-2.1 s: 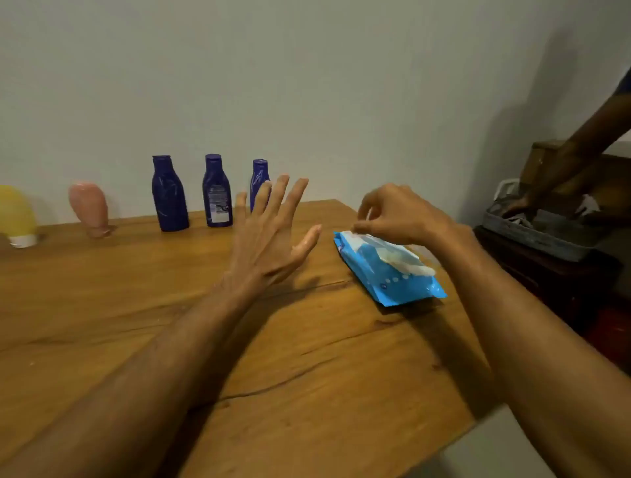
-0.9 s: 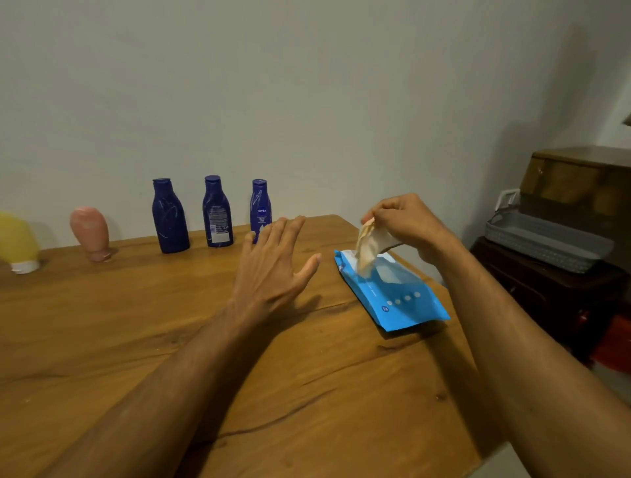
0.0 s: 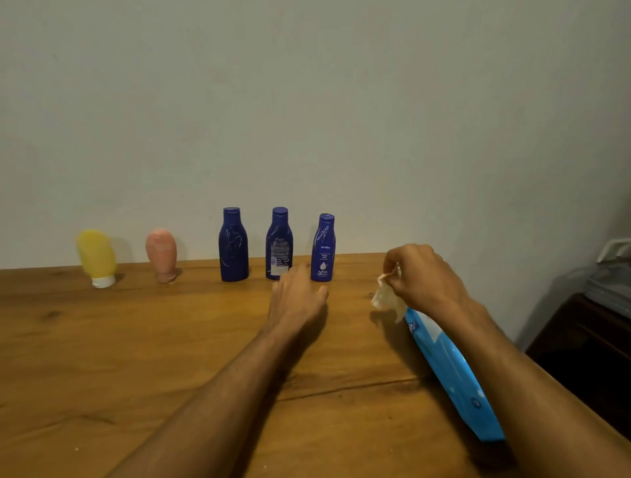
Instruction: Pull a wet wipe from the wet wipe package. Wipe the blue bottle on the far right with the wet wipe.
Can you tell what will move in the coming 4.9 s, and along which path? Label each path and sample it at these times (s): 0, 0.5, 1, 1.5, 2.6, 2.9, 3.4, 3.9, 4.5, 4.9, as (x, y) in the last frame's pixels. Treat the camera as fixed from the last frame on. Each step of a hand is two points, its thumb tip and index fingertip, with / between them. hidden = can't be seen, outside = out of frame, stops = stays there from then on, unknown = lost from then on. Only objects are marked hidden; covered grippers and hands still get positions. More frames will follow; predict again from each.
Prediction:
white wet wipe: (387, 297) (381, 292) (369, 288) (367, 249) (267, 317) (269, 305) (251, 323) (268, 381) (259, 321) (257, 326)
slim blue Nivea bottle: (323, 248) (323, 248) (323, 248) (321, 258) (264, 326) (271, 325) (265, 324) (258, 317) (260, 321) (263, 326)
left hand: (326, 288)/(308, 259) (328, 271)/(304, 245) (327, 266)/(312, 249) (327, 268)/(319, 265) (242, 283)/(304, 305) (248, 286)/(308, 310) (224, 286)/(302, 304) (215, 283)/(291, 304) (217, 289)/(287, 298) (222, 289)/(288, 296)
right hand: (386, 273)/(384, 270) (387, 274)/(383, 268) (380, 270)/(378, 267) (394, 238)/(384, 246) (272, 333)/(273, 309) (274, 317)/(272, 300) (257, 333)/(251, 315) (250, 350)/(249, 328) (263, 322)/(266, 302) (263, 325)/(262, 302)

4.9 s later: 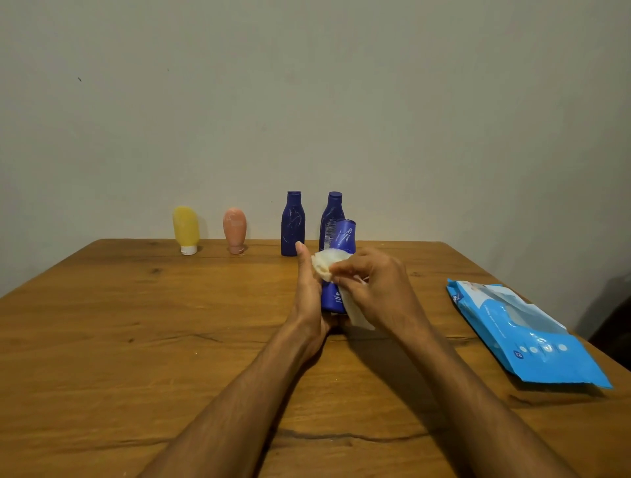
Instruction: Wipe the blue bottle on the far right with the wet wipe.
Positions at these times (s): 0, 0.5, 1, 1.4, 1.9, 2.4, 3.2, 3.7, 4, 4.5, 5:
white wet wipe: (334, 269) (345, 253) (357, 248) (353, 286) (355, 317) (350, 287) (352, 302) (345, 259) (365, 240) (361, 244) (347, 255)
slim blue Nivea bottle: (338, 269) (346, 272) (353, 281) (352, 278) (347, 275) (341, 275) (340, 271) (352, 279) (354, 280) (351, 282) (346, 277)
left hand: (302, 244)/(351, 257) (316, 246)/(369, 279) (350, 270)/(363, 279) (347, 260)/(367, 271) (339, 262)/(361, 271) (307, 252)/(360, 267) (306, 250)/(354, 267) (322, 255)/(372, 286) (324, 256)/(373, 286) (321, 255)/(370, 280) (306, 252)/(361, 273)
right hand: (334, 274)/(332, 257) (347, 258)/(351, 243) (365, 256)/(368, 235) (348, 272)/(348, 254) (337, 284)/(340, 270) (345, 269)/(346, 255) (342, 285)/(340, 275) (346, 265)/(341, 250) (365, 246)/(370, 227) (363, 248)/(366, 229) (347, 264)/(347, 244)

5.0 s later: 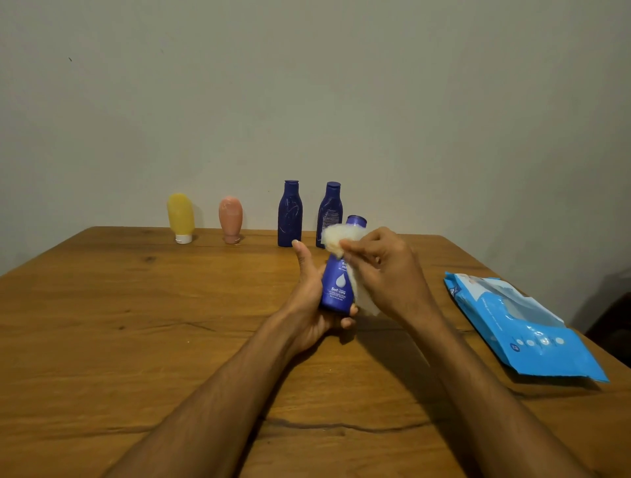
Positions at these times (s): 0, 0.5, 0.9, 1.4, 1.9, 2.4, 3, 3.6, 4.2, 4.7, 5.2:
white wet wipe: (344, 244) (347, 310) (347, 280) (331, 283) (336, 265) (344, 261) (353, 267) (334, 299) (330, 301) (323, 306) (354, 245)
slim blue Nivea bottle: (343, 267) (339, 266) (332, 263) (328, 261) (345, 270) (349, 280) (343, 275) (340, 268) (339, 267) (333, 263) (329, 263)
left hand: (303, 240)/(358, 263) (296, 239)/(355, 265) (290, 239)/(345, 253) (287, 239)/(345, 257) (296, 235)/(353, 260) (301, 237)/(366, 281) (303, 238)/(363, 272) (299, 234)/(357, 267) (298, 233)/(357, 266) (293, 230)/(352, 264) (288, 233)/(347, 256)
right hand: (345, 253)/(344, 233) (331, 285)/(323, 273) (346, 251)/(352, 239) (332, 263)/(334, 241) (332, 274)/(328, 244) (351, 259)/(354, 252) (355, 254)/(358, 246) (331, 284)/(326, 263) (325, 283)/(315, 265) (317, 290)/(309, 272) (365, 237)/(369, 221)

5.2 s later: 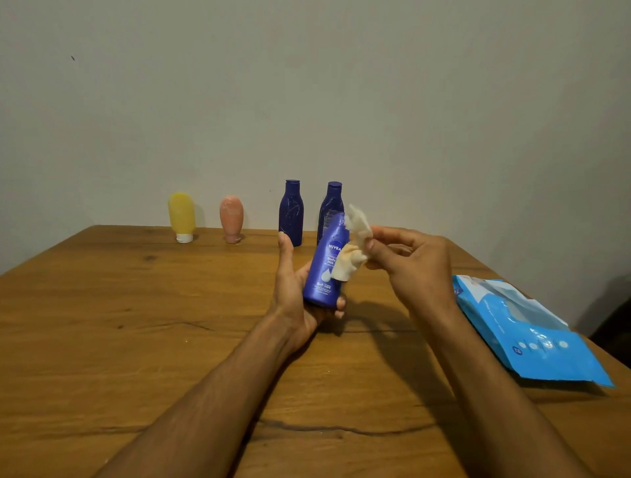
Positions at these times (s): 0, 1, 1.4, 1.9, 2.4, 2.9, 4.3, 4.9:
white wet wipe: (353, 245) (335, 252) (325, 266) (325, 258) (348, 229) (302, 274) (337, 271) (323, 258)
left hand: (287, 233)/(347, 257) (302, 231)/(362, 262) (293, 230)/(355, 260) (323, 246)/(345, 264) (333, 247)/(353, 262) (308, 245)/(334, 261) (318, 249)/(336, 259) (305, 233)/(347, 256)
right hand: (364, 237)/(368, 221) (342, 258)/(340, 237) (337, 269)/(332, 251) (337, 264)/(334, 249) (359, 239)/(363, 221) (316, 285)/(309, 266) (335, 272)/(334, 259) (332, 264)/(332, 246)

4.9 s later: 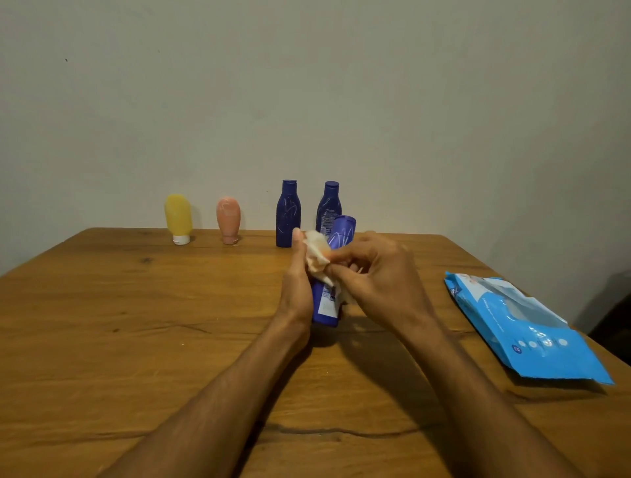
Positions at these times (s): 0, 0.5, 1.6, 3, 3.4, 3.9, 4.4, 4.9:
white wet wipe: (319, 258) (332, 244) (347, 238) (310, 295) (327, 261) (354, 232) (359, 234) (349, 255)
slim blue Nivea bottle: (332, 272) (339, 280) (335, 279) (321, 273) (323, 273) (336, 282) (348, 289) (331, 274)
left hand: (302, 233)/(345, 256) (315, 235)/(351, 256) (303, 232)/(355, 264) (325, 247)/(343, 260) (322, 248)/(339, 262) (344, 253)/(353, 277) (359, 263)/(357, 260) (333, 245)/(347, 260)
right hand: (328, 265)/(329, 247) (343, 250)/(341, 232) (355, 244)/(358, 228) (311, 302)/(307, 287) (333, 263)/(335, 251) (361, 233)/(367, 225) (364, 236)/(372, 225) (354, 248)/(356, 235)

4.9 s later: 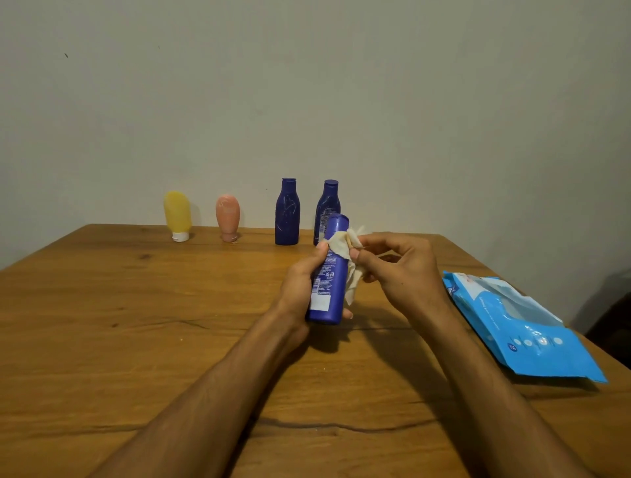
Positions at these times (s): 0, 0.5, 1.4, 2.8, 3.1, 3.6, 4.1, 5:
white wet wipe: (348, 252) (337, 258) (345, 237) (332, 280) (347, 248) (327, 256) (314, 260) (323, 261)
slim blue Nivea bottle: (330, 271) (323, 274) (334, 282) (295, 267) (301, 259) (296, 253) (293, 254) (302, 252)
left hand: (333, 242)/(346, 258) (322, 245)/(342, 259) (332, 248)/(343, 256) (295, 236)/(317, 255) (287, 239)/(317, 261) (300, 242)/(312, 253) (299, 242)/(312, 253) (307, 231)/(322, 248)
right hand: (353, 246)/(355, 233) (342, 261)/(339, 247) (346, 251)/(342, 228) (339, 269)/(320, 258) (356, 238)/(351, 214) (330, 255)/(330, 238) (318, 265)/(318, 251) (330, 266)/(325, 248)

